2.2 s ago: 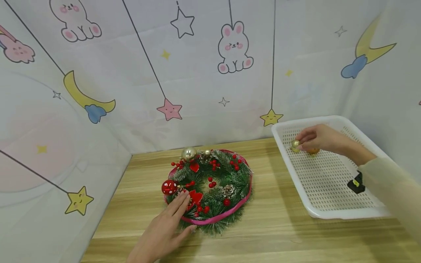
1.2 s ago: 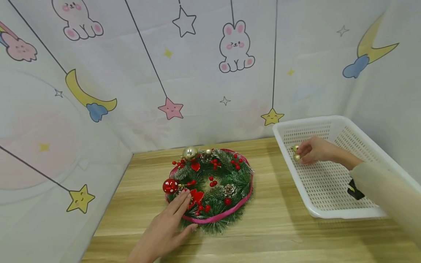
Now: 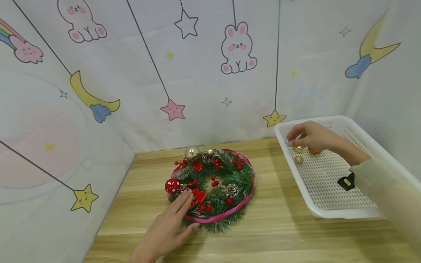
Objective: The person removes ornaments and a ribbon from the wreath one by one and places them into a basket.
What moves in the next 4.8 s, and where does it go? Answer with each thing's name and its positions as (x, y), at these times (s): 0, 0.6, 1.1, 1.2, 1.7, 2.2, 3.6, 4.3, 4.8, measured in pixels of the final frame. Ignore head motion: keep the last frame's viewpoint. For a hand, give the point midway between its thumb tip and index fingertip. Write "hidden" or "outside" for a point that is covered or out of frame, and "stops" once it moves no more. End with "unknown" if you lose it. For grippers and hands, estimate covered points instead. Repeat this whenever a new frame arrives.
right hand: (282, 143) (254, 144) (232, 153) (228, 156) (229, 155) (231, 156) (236, 197) (243, 179) (238, 189)

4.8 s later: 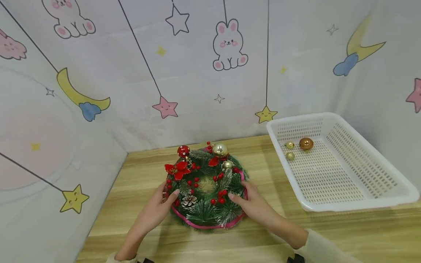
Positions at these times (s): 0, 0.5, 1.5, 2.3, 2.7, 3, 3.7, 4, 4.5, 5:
small gold ball ornament: (228, 165) (228, 165) (228, 165) (227, 173) (228, 174) (228, 174) (225, 171) (221, 166) (213, 170) (205, 174)
left hand: (171, 183) (170, 172) (186, 182) (192, 199) (193, 201) unknown
right hand: (231, 185) (227, 203) (230, 169) (222, 171) (224, 175) (224, 177) (221, 173) (217, 170) (209, 172) (202, 176)

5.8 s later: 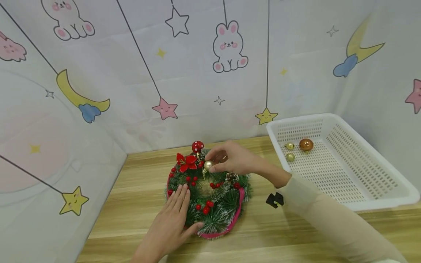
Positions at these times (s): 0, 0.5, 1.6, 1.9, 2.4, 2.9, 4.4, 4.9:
small gold ball ornament: (208, 165) (219, 157) (267, 139) (279, 135) (294, 136) (303, 142) (307, 159) (307, 159)
right hand: (205, 166) (215, 158) (262, 141) (274, 137) (288, 137) (295, 143) (303, 158) (293, 150)

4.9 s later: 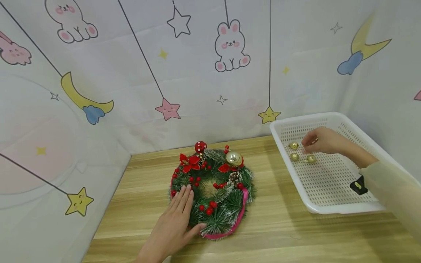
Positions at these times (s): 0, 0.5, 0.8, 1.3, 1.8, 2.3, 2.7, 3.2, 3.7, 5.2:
large pale gold ball ornament: (234, 159) (234, 159) (234, 159) (234, 159) (234, 159) (232, 158) (233, 158) (233, 156) (232, 141) (241, 136)
right hand: (297, 149) (280, 139) (265, 139) (248, 140) (234, 150) (228, 160) (229, 159) (229, 159) (226, 141) (229, 132)

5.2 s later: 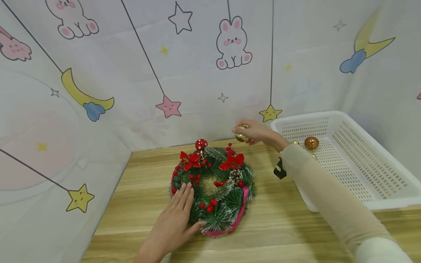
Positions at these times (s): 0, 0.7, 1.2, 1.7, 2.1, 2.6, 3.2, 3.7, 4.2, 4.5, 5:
large pale gold ball ornament: (242, 134) (243, 132) (247, 134) (243, 132) (243, 133) (241, 131) (240, 130) (234, 131) (234, 134) (238, 123) (248, 121)
right hand: (230, 131) (237, 133) (233, 132) (237, 135) (230, 133) (232, 134) (232, 132) (226, 133) (228, 135) (233, 124) (243, 122)

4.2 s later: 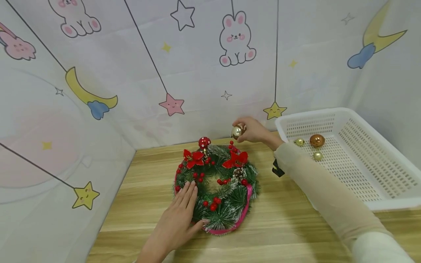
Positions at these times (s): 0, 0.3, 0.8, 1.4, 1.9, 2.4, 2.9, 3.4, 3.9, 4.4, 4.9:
large pale gold ball ornament: (237, 132) (242, 121) (251, 119) (279, 118) (300, 129) (308, 137) (310, 152) (307, 164) stops
right hand: (231, 133) (236, 122) (247, 121) (274, 121) (295, 130) (304, 138) (306, 154) (303, 163) (305, 163) (302, 147) (277, 132)

